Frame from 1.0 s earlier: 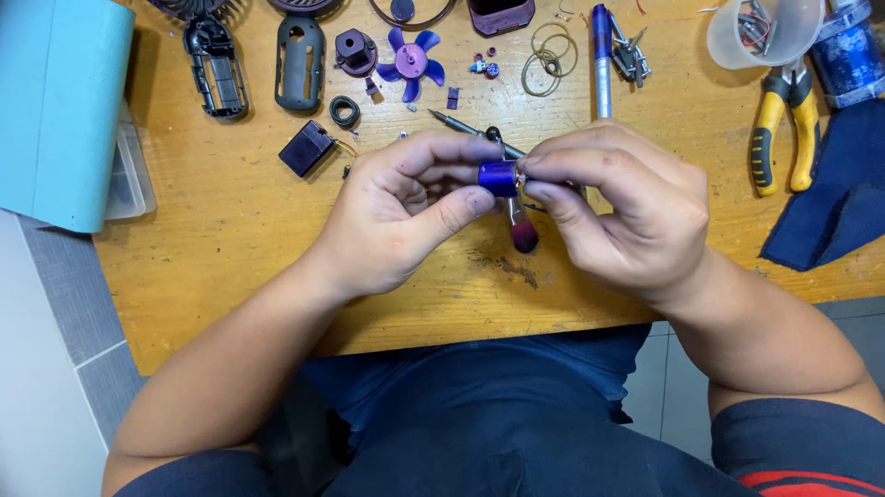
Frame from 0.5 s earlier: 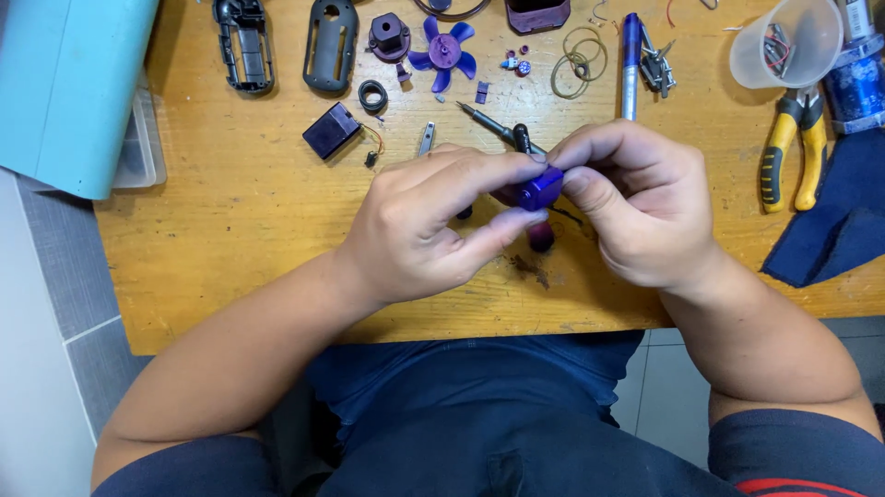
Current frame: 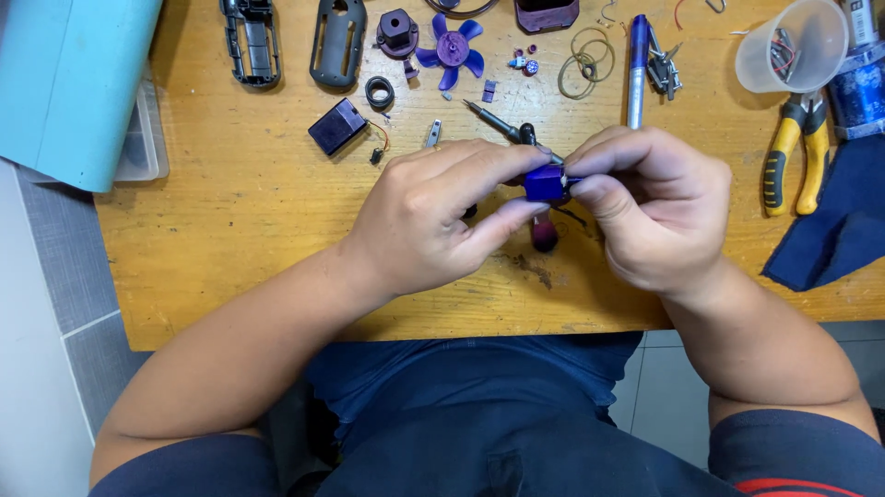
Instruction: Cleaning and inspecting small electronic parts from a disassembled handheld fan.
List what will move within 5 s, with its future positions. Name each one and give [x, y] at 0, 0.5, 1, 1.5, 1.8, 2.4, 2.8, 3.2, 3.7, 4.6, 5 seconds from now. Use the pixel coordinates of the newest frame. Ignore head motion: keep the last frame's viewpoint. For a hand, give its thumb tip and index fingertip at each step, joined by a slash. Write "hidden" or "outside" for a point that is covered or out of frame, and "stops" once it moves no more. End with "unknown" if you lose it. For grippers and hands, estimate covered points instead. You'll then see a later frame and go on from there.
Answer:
small purple motor: [546, 184] [538, 179] [541, 182] [527, 172] [528, 173] [497, 142] [457, 90] [492, 123] [506, 162] [513, 176] [519, 181]
gray precision screwdriver: [512, 133] [512, 133] [512, 133] [512, 133] [512, 133] [558, 158] [574, 132] [634, 137] [761, 189] [692, 240] [722, 224]
left hand: [542, 203]/[542, 158] [525, 195]/[533, 151] [532, 202]/[533, 154] [517, 188]/[534, 145] [513, 190]/[534, 142] [510, 171]/[504, 120] [485, 122]/[469, 63] [516, 148]/[503, 102] [522, 184]/[517, 153] [519, 192]/[527, 166] [518, 198]/[533, 171]
right hand: [583, 179]/[578, 167] [561, 181]/[568, 173] [568, 176]/[568, 171] [546, 187]/[556, 166] [544, 202]/[557, 168] [545, 163]/[551, 123] [585, 139]/[594, 110] [609, 147]/[688, 97] [680, 179]/[672, 147] [603, 235]/[604, 196] [633, 221]/[633, 183]

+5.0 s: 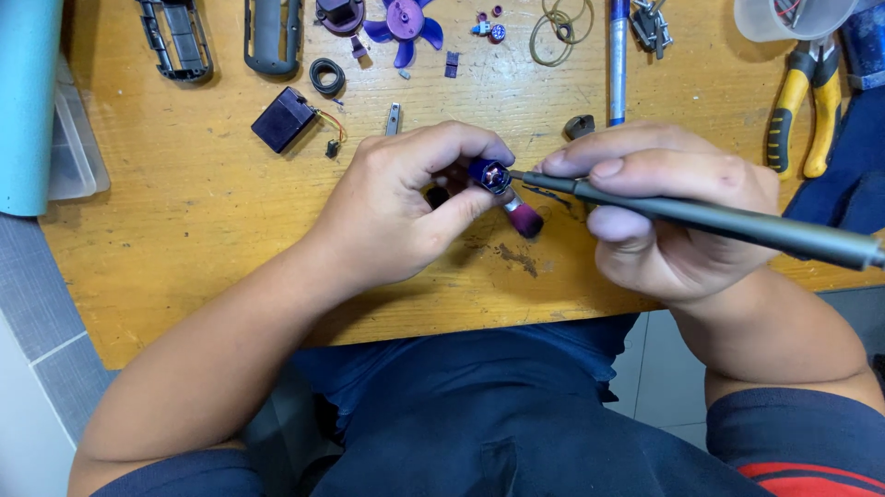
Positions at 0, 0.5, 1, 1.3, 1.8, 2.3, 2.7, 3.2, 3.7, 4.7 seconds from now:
small purple motor: [489, 175] [489, 176] [492, 170] [491, 165] [444, 100] [463, 116] [454, 100] [451, 97] [457, 105] [462, 174]
gray precision screwdriver: [698, 215] [668, 229] [721, 204] [729, 215] [562, 132] [545, 137] [565, 159] stops
small black motor end cap: [437, 197] [437, 197] [437, 197] [437, 197] [437, 197] [437, 197] [437, 197] [437, 197] [437, 197] [555, 98]
left hand: [490, 193]/[502, 164] [493, 193]/[505, 164] [491, 188]/[508, 153] [495, 186]/[509, 143] [458, 130]/[467, 67] [464, 137]/[477, 85] [464, 135]/[457, 52] [458, 121]/[445, 61] [452, 128]/[452, 54] [468, 193]/[446, 165]
right hand: [603, 218]/[604, 174] [568, 226]/[573, 180] [623, 208]/[627, 165] [649, 213]/[643, 167] [553, 160]/[565, 29] [534, 156]/[528, 123] [508, 165]/[514, 98] [505, 175]/[506, 111] [506, 169]/[503, 115] [555, 107]/[560, 82]

